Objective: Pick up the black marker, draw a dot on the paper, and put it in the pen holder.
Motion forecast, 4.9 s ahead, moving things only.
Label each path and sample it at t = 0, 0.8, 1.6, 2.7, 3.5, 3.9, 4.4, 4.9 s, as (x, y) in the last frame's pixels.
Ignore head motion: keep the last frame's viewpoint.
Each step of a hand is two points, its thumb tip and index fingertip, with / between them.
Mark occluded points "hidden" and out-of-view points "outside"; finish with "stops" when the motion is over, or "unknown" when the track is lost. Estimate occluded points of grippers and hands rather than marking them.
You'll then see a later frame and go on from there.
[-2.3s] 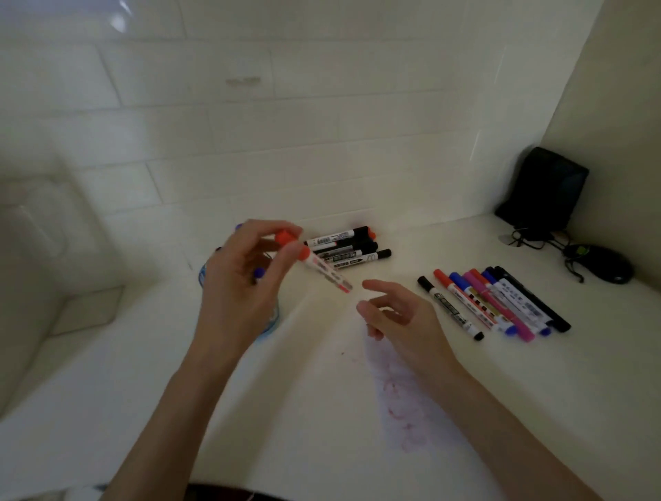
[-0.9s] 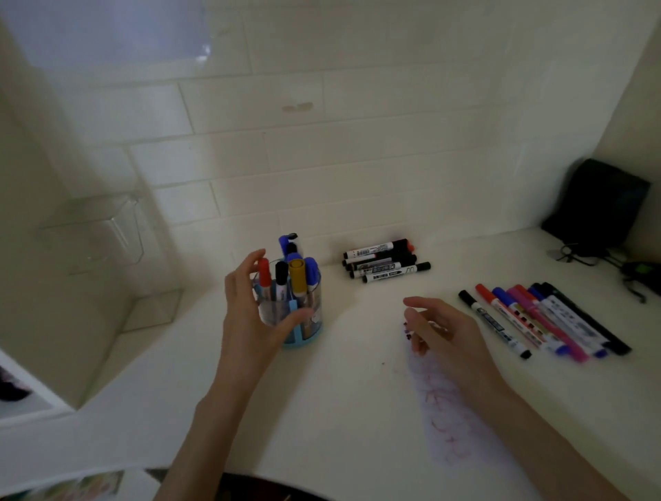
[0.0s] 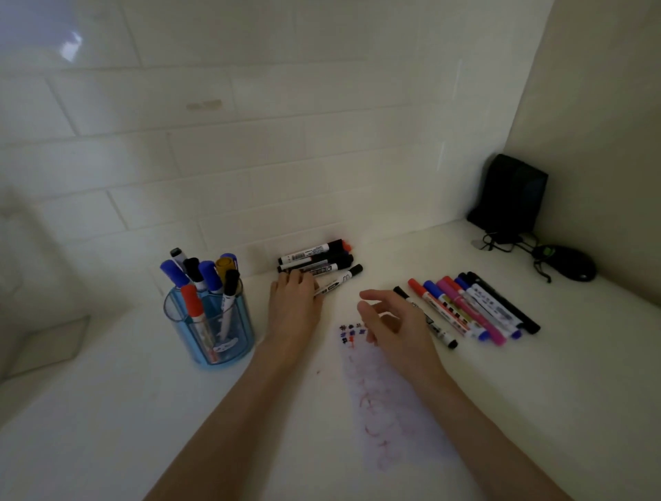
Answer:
black-capped whiteboard marker: (335, 282) (384, 298) (386, 296) (395, 303) (394, 304) (411, 299) (399, 296) (380, 308)
left hand: (320, 288)/(314, 282) (350, 324)/(353, 331) (365, 325)/(357, 332) (359, 360)/(344, 329) (359, 360)/(344, 328) (343, 339)/(337, 313) (335, 322)/(336, 316) (337, 327)/(345, 325)
right hand: (361, 304)/(361, 295) (372, 292)/(370, 315) (371, 292)/(370, 317) (365, 310)/(370, 320) (364, 317)/(370, 323) (378, 305)/(381, 316) (374, 292)/(366, 299) (354, 312)/(354, 313)

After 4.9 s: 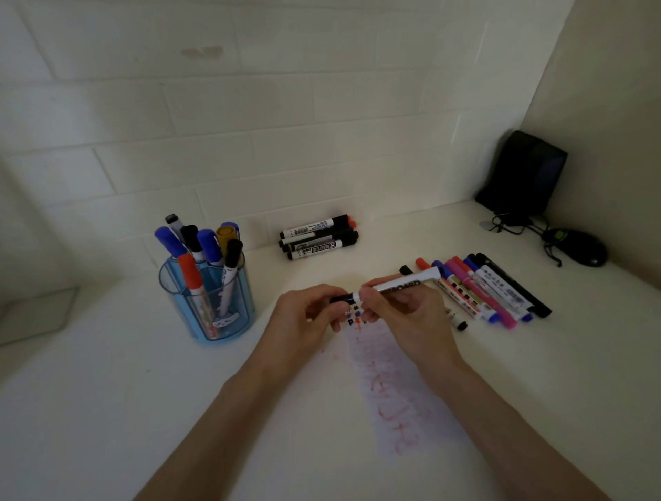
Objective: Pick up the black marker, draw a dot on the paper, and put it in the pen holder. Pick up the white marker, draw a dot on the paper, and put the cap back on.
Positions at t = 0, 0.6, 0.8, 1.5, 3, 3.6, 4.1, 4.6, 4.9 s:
black-capped whiteboard marker: (388, 286) (278, 256) (188, 230) (192, 260) (192, 282) stops
white marker with black cap: hidden hidden hidden hidden (338, 273) (356, 278) (399, 273) (420, 280) (414, 288)
left hand: (344, 304)/(353, 303) (241, 238)/(246, 226) (142, 202)/(156, 180) (181, 245)/(184, 227) (322, 274)/(322, 256) (352, 283)/(341, 285) (368, 301)/(375, 298) (340, 304)/(347, 296) (366, 336)/(352, 306)
right hand: (364, 289)/(364, 291) (385, 265)/(369, 264) (381, 269)/(362, 270) (366, 286)/(362, 274) (386, 280)/(380, 270) (370, 299)/(372, 265) (380, 274)/(376, 297) (395, 282)/(394, 289) (388, 295)/(390, 300)

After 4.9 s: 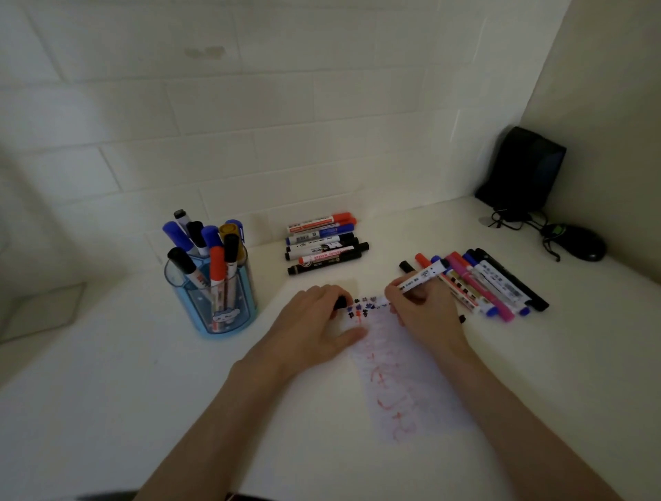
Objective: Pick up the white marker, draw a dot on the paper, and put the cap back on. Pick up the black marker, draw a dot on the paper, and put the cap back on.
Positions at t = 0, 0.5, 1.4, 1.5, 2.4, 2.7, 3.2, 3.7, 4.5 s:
white marker with black cap: (413, 282) (408, 285) (431, 271) (424, 271) (385, 290) (373, 294) (399, 270) (438, 280) (425, 277)
all-black marker: (324, 262) (324, 262) (324, 262) (324, 262) (324, 262) (324, 262) (324, 262) (332, 267) (369, 276)
left hand: (366, 329)/(352, 301) (365, 329)/(354, 302) (342, 296)/(353, 281) (346, 298)/(349, 285) (349, 296)/(358, 290) (342, 296)/(350, 289) (330, 283)/(329, 258) (308, 282)/(304, 262) (345, 274)/(350, 267)
right hand: (388, 289)/(390, 295) (384, 294)/(389, 300) (406, 273)/(405, 269) (399, 274)/(398, 270) (390, 271)/(365, 282) (372, 279)/(355, 282) (406, 287)/(413, 287) (445, 287)/(445, 280) (377, 277)/(393, 291)

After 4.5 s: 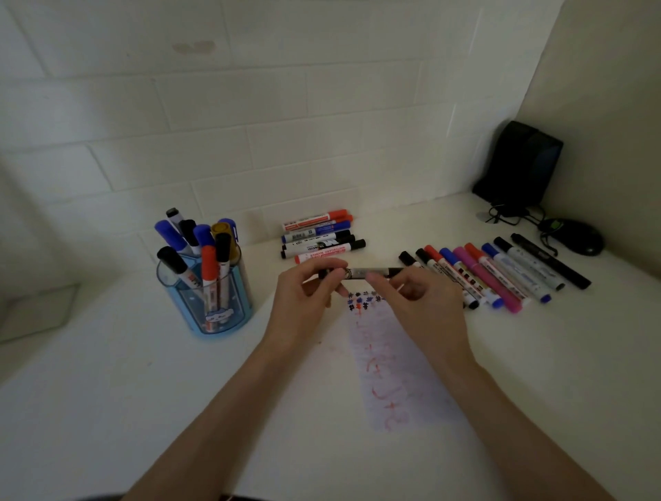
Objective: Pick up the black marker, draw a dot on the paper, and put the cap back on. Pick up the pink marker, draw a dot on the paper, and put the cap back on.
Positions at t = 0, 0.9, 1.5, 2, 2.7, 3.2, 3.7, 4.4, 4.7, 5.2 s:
all-black marker: (359, 274) (387, 262) (451, 244) (415, 270) (405, 280) (404, 282) (410, 269) (381, 280) (372, 270) (426, 273)
scribbled sheet of paper: (401, 364) (401, 364) (401, 364) (401, 364) (401, 364) (401, 364) (401, 364) (401, 364) (401, 364) (405, 351)
left hand: (340, 271)/(346, 265) (358, 279)/(357, 254) (339, 287)/(336, 305) (372, 329)/(360, 298) (372, 331)/(358, 296) (372, 333)/(358, 299) (353, 298)/(352, 287) (345, 291)/(352, 278) (343, 278)/(345, 263) (371, 344)/(369, 306)
right hand: (373, 274)/(389, 289) (383, 264)/(387, 264) (438, 239)/(428, 255) (390, 272)/(392, 283) (386, 281)/(388, 288) (386, 281)/(388, 288) (384, 268)/(385, 270) (382, 264)/(362, 276) (395, 266)/(393, 258) (439, 287)/(444, 284)

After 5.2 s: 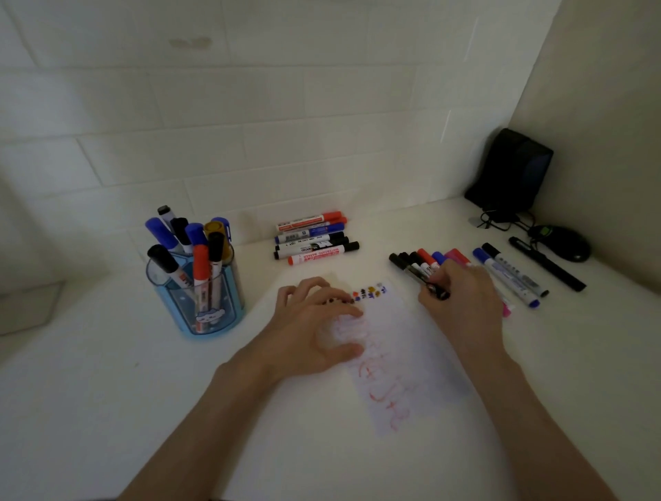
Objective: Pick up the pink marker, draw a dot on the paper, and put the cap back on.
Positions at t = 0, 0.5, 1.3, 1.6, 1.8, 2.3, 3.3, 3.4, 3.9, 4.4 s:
pink-and-white marker with black cap: (323, 253) (325, 252) (363, 274) (389, 274) (393, 271) (396, 269) (436, 258) (431, 260) (392, 277) (385, 280)
scribbled sheet of paper: (398, 354) (382, 356) (382, 356) (382, 356) (382, 356) (382, 356) (384, 356) (382, 357) (385, 367) (378, 361)
left hand: (363, 346)/(361, 308) (303, 262)/(299, 251) (368, 281)/(357, 265) (357, 295)/(361, 300) (355, 294)/(356, 312) (356, 290)/(368, 300) (379, 342)/(374, 308) (370, 341)/(379, 319) (372, 344)/(384, 320) (356, 336)/(334, 289)
right hand: (431, 291)/(436, 288) (427, 292)/(434, 282) (375, 281)/(378, 272) (374, 273)/(368, 280) (372, 273)/(368, 283) (377, 268)/(370, 280) (421, 252)/(408, 261) (411, 258)/(403, 265) (365, 284)/(369, 286) (359, 289)/(362, 290)

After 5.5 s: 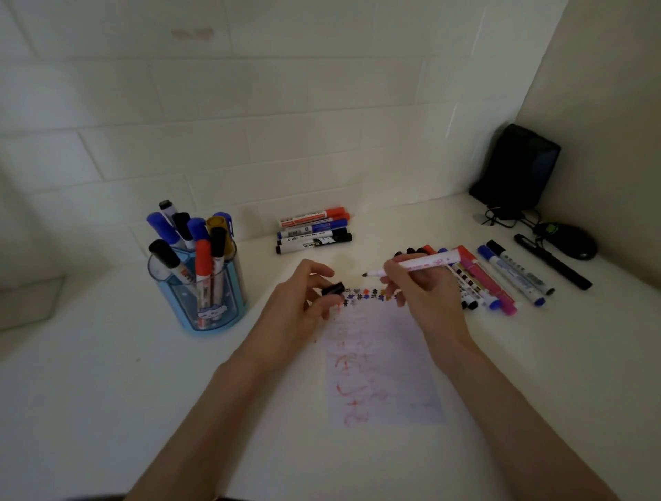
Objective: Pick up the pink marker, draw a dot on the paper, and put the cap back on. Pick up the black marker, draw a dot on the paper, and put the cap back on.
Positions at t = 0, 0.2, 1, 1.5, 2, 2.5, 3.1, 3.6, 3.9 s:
pink-and-white marker with black cap: (415, 264) (400, 269) (373, 283) (383, 277) (383, 290) (345, 313) (362, 285) (417, 283) (415, 281)
left hand: (336, 293)/(334, 279) (340, 292)/(333, 292) (329, 286)/(341, 282) (343, 286)/(351, 282) (347, 293)/(353, 285) (290, 240)/(350, 257) (299, 234)/(333, 241) (303, 256)/(299, 241) (312, 260)/(296, 242)
right hand: (387, 267)/(389, 263) (375, 272)/(375, 270) (374, 269)/(354, 273) (377, 268)/(362, 269) (378, 296)/(375, 279) (345, 317)/(333, 297) (362, 291)/(362, 275) (420, 282)/(414, 268) (412, 281)/(407, 267)

